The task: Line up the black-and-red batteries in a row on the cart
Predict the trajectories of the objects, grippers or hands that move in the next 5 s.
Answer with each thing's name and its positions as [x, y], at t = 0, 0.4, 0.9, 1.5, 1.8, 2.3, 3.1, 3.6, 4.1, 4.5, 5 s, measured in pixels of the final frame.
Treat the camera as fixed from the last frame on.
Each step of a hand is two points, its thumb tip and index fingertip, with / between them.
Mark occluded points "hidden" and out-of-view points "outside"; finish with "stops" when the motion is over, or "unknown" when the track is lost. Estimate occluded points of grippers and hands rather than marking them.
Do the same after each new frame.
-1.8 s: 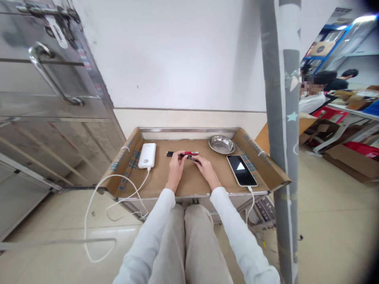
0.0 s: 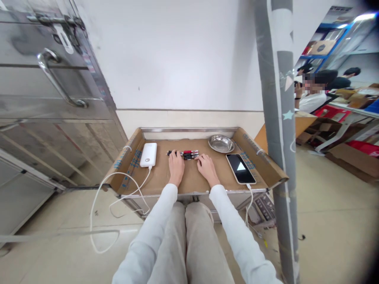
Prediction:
black-capped marker-like battery: [175, 155] [175, 156] [190, 161] [188, 156] [191, 158] stops
black-capped marker-like battery: [175, 151] [175, 151] [175, 151] [175, 151] [175, 151] [175, 151] [175, 151] [176, 154] [189, 158] [188, 157] [191, 161]
left hand: [180, 157]/[182, 154] [177, 158]/[177, 157] [193, 162]/[193, 158] [184, 156]/[182, 151] [189, 159]/[188, 157] [186, 160]/[189, 159] [178, 159]/[179, 151] [179, 156]/[179, 155] [188, 159]/[189, 155] [183, 157]/[184, 153] [184, 160]/[185, 157]

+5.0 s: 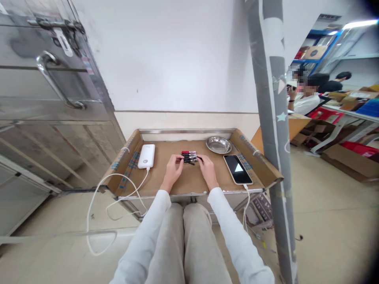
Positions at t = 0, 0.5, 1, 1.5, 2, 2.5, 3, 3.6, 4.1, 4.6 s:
left hand: [182, 161]/[183, 158] [185, 168]/[189, 167] [185, 165]/[187, 164] [185, 166]/[186, 166] [173, 161]/[173, 159] [174, 161]/[174, 159] [176, 161]/[178, 159] [187, 163]/[188, 164] [187, 160]/[188, 159] [187, 161]/[190, 160]
right hand: [199, 159]/[195, 157] [204, 157]/[200, 154] [192, 165]/[191, 163] [192, 166]/[192, 167] [202, 163]/[201, 159] [203, 164]/[201, 160] [203, 163]/[200, 160] [194, 164]/[193, 164] [194, 160]/[192, 159] [192, 162]/[188, 160]

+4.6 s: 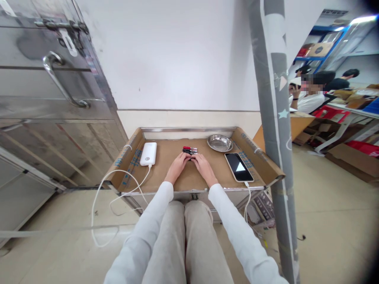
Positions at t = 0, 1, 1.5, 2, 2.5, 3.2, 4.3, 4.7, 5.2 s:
black-capped marker-like battery: [191, 157] [191, 157] [191, 157] [191, 157] [191, 157] [192, 157] [190, 160] [184, 156] [172, 156]
black-capped marker-like battery: [191, 158] [189, 156] [172, 154] stops
left hand: [189, 159]/[191, 158] [189, 159]/[190, 156] [173, 156]/[175, 155] [188, 160]/[189, 158] [187, 160]/[189, 159] [187, 160]/[190, 160] [191, 161]/[190, 160] [186, 157]/[186, 156] [174, 157]/[174, 157]
right hand: [193, 160]/[190, 158] [196, 159]/[191, 152] [198, 160]/[194, 158] [196, 160]/[195, 159] [197, 159]/[196, 159] [197, 159]/[195, 160] [200, 158]/[198, 157] [192, 162]/[190, 149] [197, 158]/[194, 155]

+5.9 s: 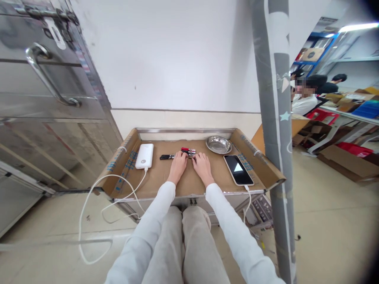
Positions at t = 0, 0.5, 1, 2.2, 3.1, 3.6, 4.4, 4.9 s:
black-capped marker-like battery: [189, 153] [189, 153] [189, 153] [189, 153] [189, 153] [189, 152] [194, 163] [188, 159]
black-capped marker-like battery: [190, 156] [191, 157] [192, 156] [169, 159] stops
left hand: [186, 158]/[188, 157] [188, 158]/[190, 158] [187, 159]/[193, 152] [171, 162]/[172, 159] [185, 157]/[186, 158] [186, 157]/[189, 158] [194, 164]/[192, 163] [186, 161]/[186, 160]
right hand: [194, 159]/[194, 159] [195, 159]/[195, 159] [194, 159]/[194, 158] [190, 157]/[187, 152] [194, 157]/[193, 157] [192, 158]/[190, 158] [201, 157]/[196, 157] [196, 159]/[190, 154]

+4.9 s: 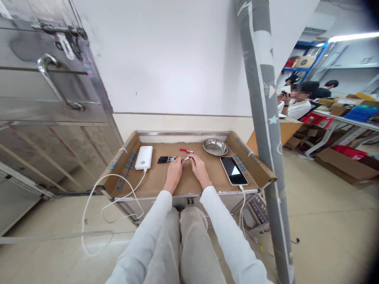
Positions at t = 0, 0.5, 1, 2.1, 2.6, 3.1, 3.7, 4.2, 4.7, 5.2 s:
red-capped marker-like battery: [187, 151] [187, 151] [187, 151] [187, 151] [186, 151] [186, 160] [165, 165] [165, 165] [165, 165] [171, 166]
black-capped marker-like battery: [185, 160] [167, 161] stops
left hand: [183, 163]/[183, 161] [170, 164]/[171, 162] [170, 165]/[171, 162] [184, 158]/[187, 158] [188, 155]/[190, 150] [186, 162]/[187, 160] [170, 167]/[171, 163] [183, 168]/[185, 169] [184, 169]/[186, 170] [168, 169]/[167, 167]
right hand: [192, 160]/[188, 156] [189, 159]/[185, 152] [187, 157]/[183, 153] [190, 157]/[188, 158] [195, 158]/[195, 157] [195, 161]/[192, 160] [193, 169]/[192, 163] [194, 169]/[192, 163] [194, 170]/[192, 164] [193, 164]/[189, 162]

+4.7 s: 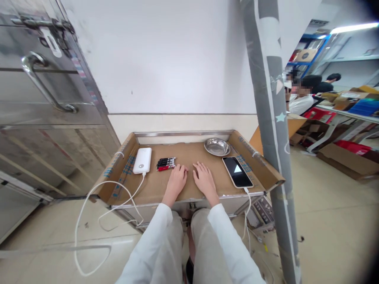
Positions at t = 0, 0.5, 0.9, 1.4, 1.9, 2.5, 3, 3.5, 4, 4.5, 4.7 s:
red-capped marker-like battery: [166, 168] [171, 169] [189, 160] [178, 149] [186, 159] stops
black-capped marker-like battery: [166, 163] [166, 163] [166, 163] [166, 163] [166, 163] [166, 163] [166, 163] [167, 163] [185, 162] [183, 160] [181, 159]
left hand: [185, 172]/[187, 172] [169, 172]/[167, 169] [191, 161]/[190, 157] [177, 147]/[175, 145] [182, 162]/[184, 160] [185, 163]/[185, 164] [180, 164]/[182, 163] [169, 168]/[169, 166] [188, 163]/[187, 159] [179, 156]/[177, 153] [174, 156]/[174, 153]
right hand: [196, 172]/[194, 165] [194, 166]/[191, 164] [192, 157]/[190, 159] [193, 159]/[191, 156] [189, 166]/[184, 162] [194, 164]/[192, 164] [198, 164]/[194, 163] [191, 167]/[185, 162] [191, 167]/[186, 162] stops

